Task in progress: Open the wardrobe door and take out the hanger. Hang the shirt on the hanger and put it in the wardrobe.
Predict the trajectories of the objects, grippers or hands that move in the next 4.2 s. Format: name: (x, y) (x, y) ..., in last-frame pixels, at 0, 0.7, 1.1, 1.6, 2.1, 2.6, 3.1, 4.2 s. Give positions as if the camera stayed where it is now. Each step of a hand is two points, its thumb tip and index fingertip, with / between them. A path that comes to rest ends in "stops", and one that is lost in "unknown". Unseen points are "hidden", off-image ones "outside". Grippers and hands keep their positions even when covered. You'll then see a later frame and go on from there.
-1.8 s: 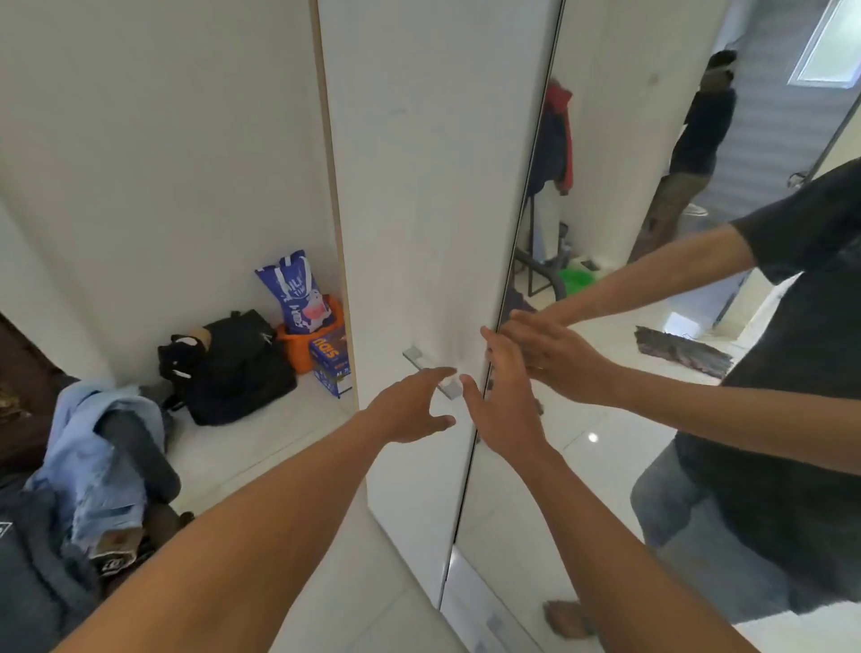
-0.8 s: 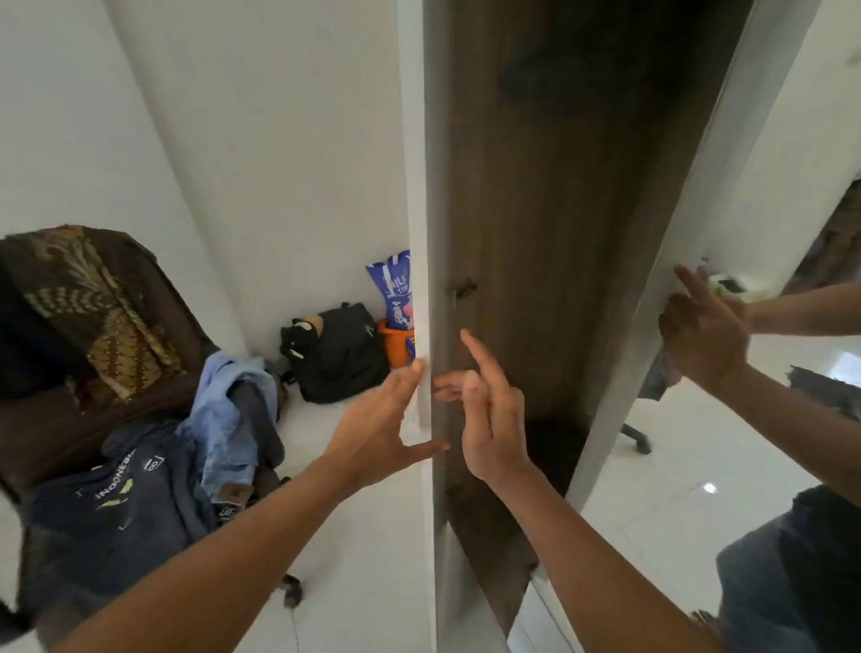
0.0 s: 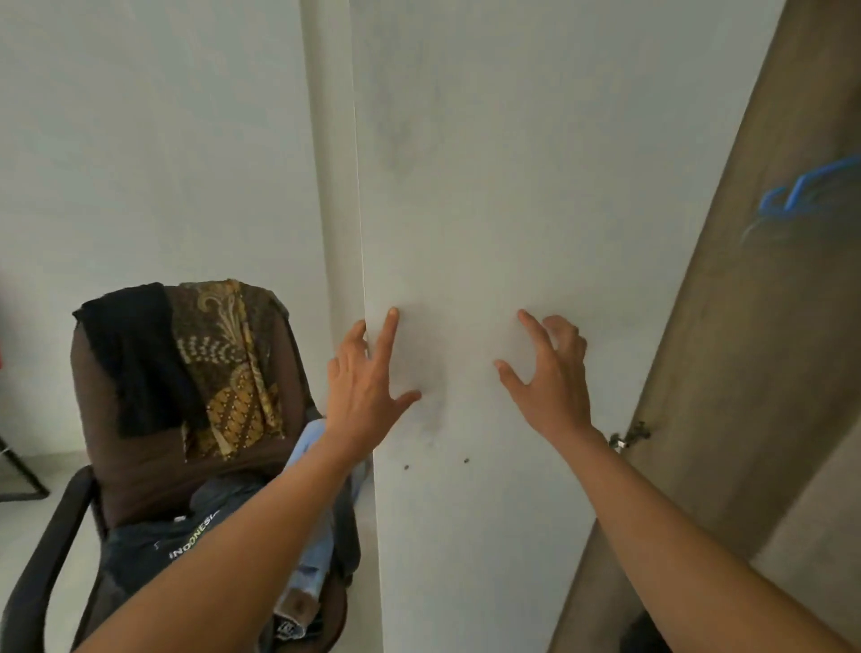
white wardrobe door: (518, 256) (528, 219) (740, 45) stops
blue plastic hanger: (823, 186) (823, 186) (823, 186) outside outside outside outside outside
left hand: (420, 393)/(388, 307) (462, 348)/(450, 280) (588, 292)/(598, 228) (839, 207)/outside outside outside outside (83, 267)/outside
right hand: (498, 360)/(523, 314) (527, 374)/(557, 300) (614, 307)/(654, 246) (831, 225)/outside outside outside outside (149, 261)/(142, 7)

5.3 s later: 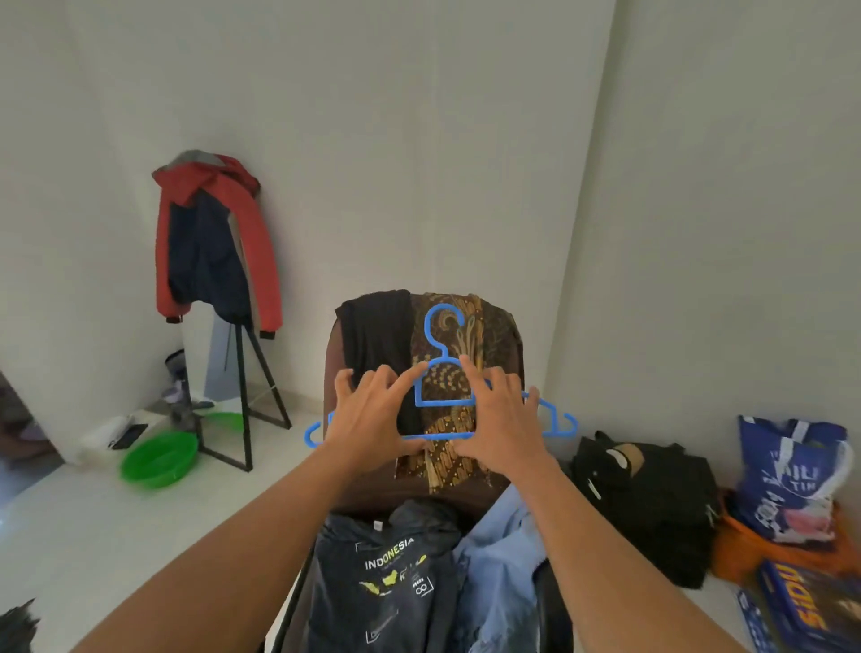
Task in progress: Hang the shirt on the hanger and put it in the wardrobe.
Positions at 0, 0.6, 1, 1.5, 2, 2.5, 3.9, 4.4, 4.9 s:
blue plastic hanger: (444, 400) (459, 284) (492, 275) (499, 275) (493, 287) (514, 281) (517, 277) (510, 270) (534, 194)
brown batik shirt: (455, 397) (455, 397) (455, 397) (460, 386) (465, 399) (464, 401) (465, 397) (465, 381) (474, 294)
left hand: (431, 435)/(421, 359) (442, 305)/(434, 264) (451, 302)/(441, 283) (447, 308)/(453, 298) (455, 372)/(451, 362) (459, 322)/(458, 304) (435, 311)/(441, 307) (439, 276)/(441, 257) (505, 196)/(517, 173)
right hand: (447, 437)/(466, 352) (463, 310)/(476, 251) (486, 302)/(510, 252) (492, 300)/(517, 254) (491, 312)/(511, 264) (506, 306)/(534, 261) (510, 304)/(538, 258) (507, 296)/(529, 244) (516, 212)/(558, 162)

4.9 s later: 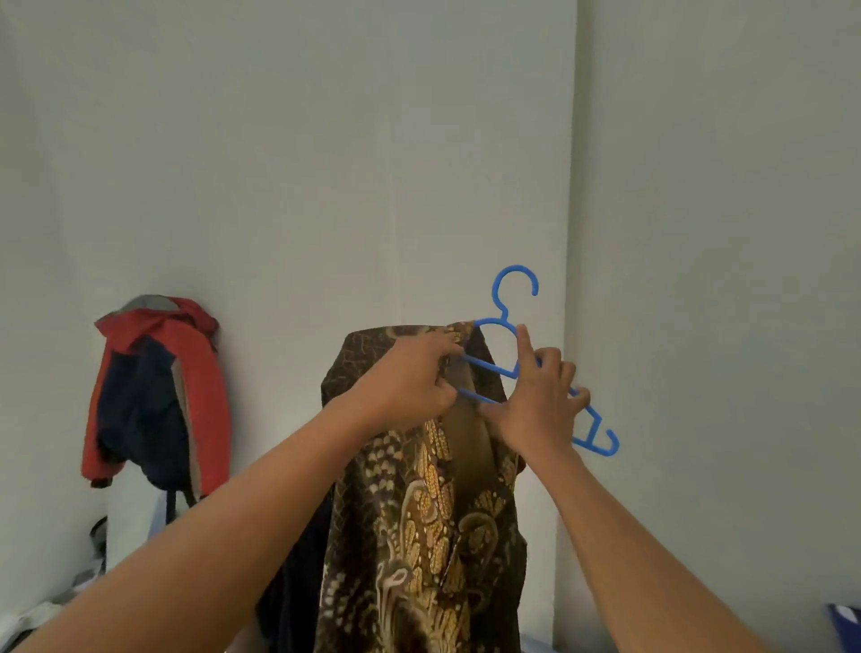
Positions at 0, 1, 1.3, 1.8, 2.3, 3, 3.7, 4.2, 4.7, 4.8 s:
blue plastic hanger: (495, 368) (392, 107) (324, 113) (241, 112) (250, 146) (290, 163) (346, 195) (375, 200) (356, 193) (333, 183)
brown batik shirt: (424, 512) (318, 351) (310, 366) (257, 373) (259, 395) (224, 423) (308, 443) (314, 450) (293, 456) (273, 453)
left hand: (447, 384)/(464, 347) (373, 172)/(339, 31) (314, 183)/(268, 46) (265, 187)/outside (267, 216)/(205, 39) (309, 212)/(246, 46) (281, 123)/(282, 104) (337, 170)/(328, 94) (327, 272)/(307, 111) (313, 268)/(288, 101)
right hand: (473, 392)/(522, 325) (461, 260)/(477, 238) (503, 177)/(557, 137) (492, 161)/(498, 120) (488, 129)/(491, 80) (330, 174)/(338, 85) (362, 123)/(379, 113) (385, 124)/(404, 117) (353, 107)/(386, 81) (338, 134)/(386, 83)

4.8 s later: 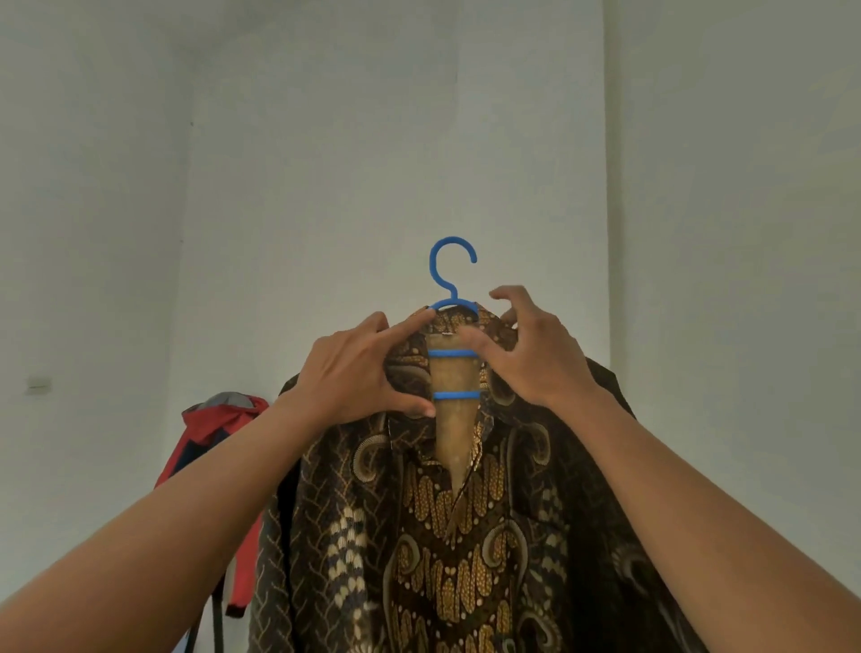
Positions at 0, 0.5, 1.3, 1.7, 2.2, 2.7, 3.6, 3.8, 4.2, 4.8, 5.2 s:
blue plastic hanger: (453, 353) (430, 366) (372, 375) outside hidden hidden hidden hidden hidden hidden hidden
brown batik shirt: (451, 532) (431, 538) (407, 630) outside hidden hidden hidden hidden hidden hidden hidden
left hand: (438, 408)/(430, 303) (417, 413)/(411, 321) (331, 451)/(342, 302) outside/(3, 349) unknown
right hand: (463, 328)/(489, 293) (445, 427)/(469, 314) (387, 456)/(423, 288) outside/(111, 329) unknown

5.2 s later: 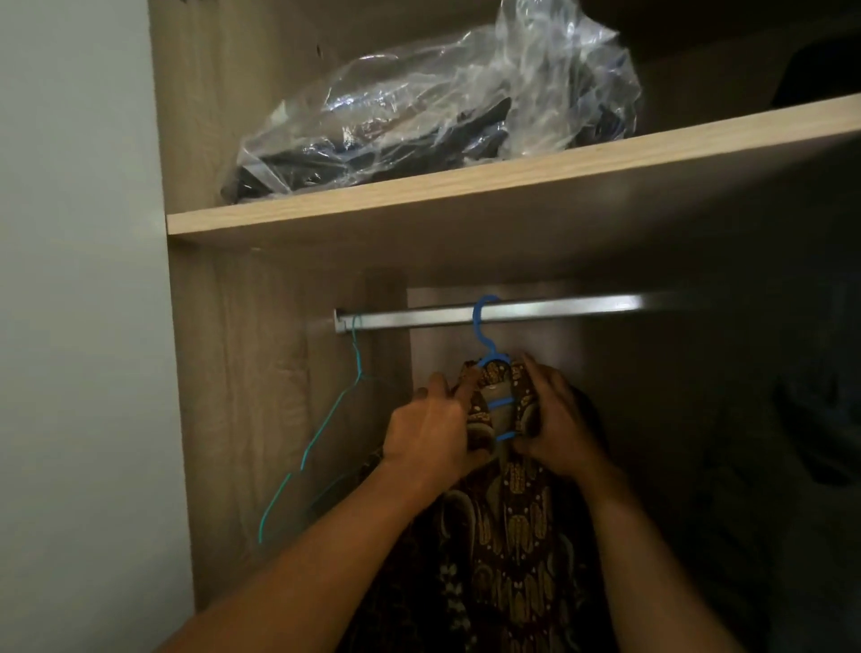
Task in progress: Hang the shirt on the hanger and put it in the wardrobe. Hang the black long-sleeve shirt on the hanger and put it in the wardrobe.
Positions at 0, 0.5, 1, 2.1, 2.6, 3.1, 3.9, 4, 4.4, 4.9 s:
blue plastic hanger: (499, 401) (498, 370) (498, 370) (498, 370) (498, 370) (498, 370) hidden hidden hidden hidden
brown batik shirt: (498, 552) (462, 536) (462, 536) (462, 536) (462, 536) (462, 536) hidden hidden hidden hidden
teal wire hanger: (343, 424) (350, 412) (357, 402) (344, 381) (280, 429) hidden hidden hidden hidden hidden
left hand: (491, 449)/(473, 357) (407, 356)/(383, 307) (365, 399)/(344, 344) (321, 444)/(315, 352) (261, 503)/(262, 377) unknown
right hand: (504, 441)/(522, 352) (433, 361)/(432, 313) (368, 395)/(362, 372) (356, 455)/(356, 311) (284, 513)/(295, 332) unknown

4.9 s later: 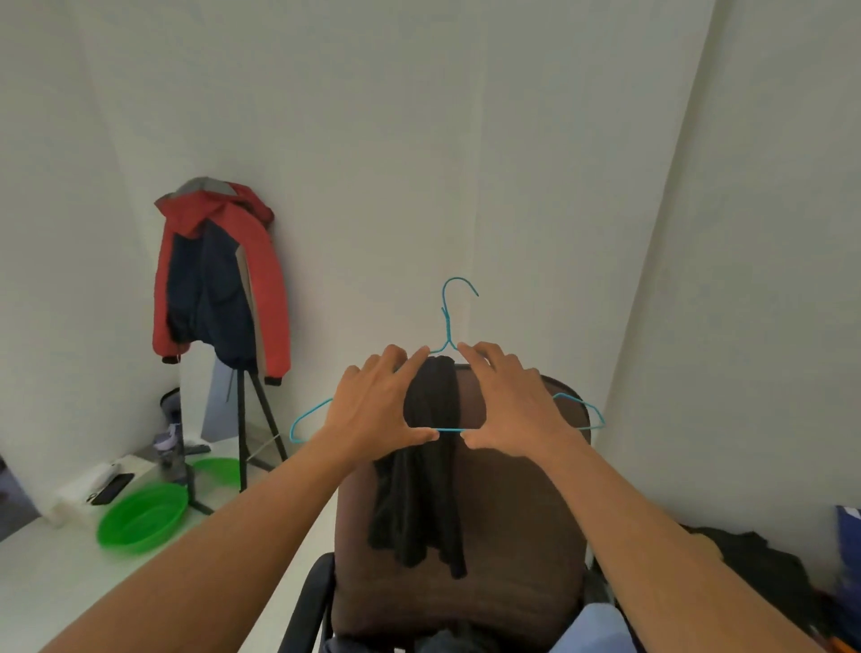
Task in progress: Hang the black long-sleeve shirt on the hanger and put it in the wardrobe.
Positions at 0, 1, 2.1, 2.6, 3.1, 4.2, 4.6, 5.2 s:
teal wire hanger: (449, 386) (481, 338) (486, 341) (530, 318) (504, 333) (502, 339) (511, 346) (514, 279)
black long-sleeve shirt: (420, 471) (419, 462) (413, 474) (429, 450) (432, 469) (421, 472) (423, 471) (429, 390)
left hand: (444, 427)/(426, 343) (414, 409)/(421, 391) (426, 382)/(415, 366) (501, 404)/(508, 395) (439, 380)/(441, 379) (391, 356)/(398, 357) (387, 363)/(398, 350) (453, 271)/(466, 239)
right hand: (461, 436)/(460, 341) (469, 375)/(494, 314) (471, 376)/(502, 319) (509, 353)/(547, 299) (485, 365)/(521, 311) (483, 373)/(517, 317) (498, 383)/(526, 321) (506, 322)/(524, 240)

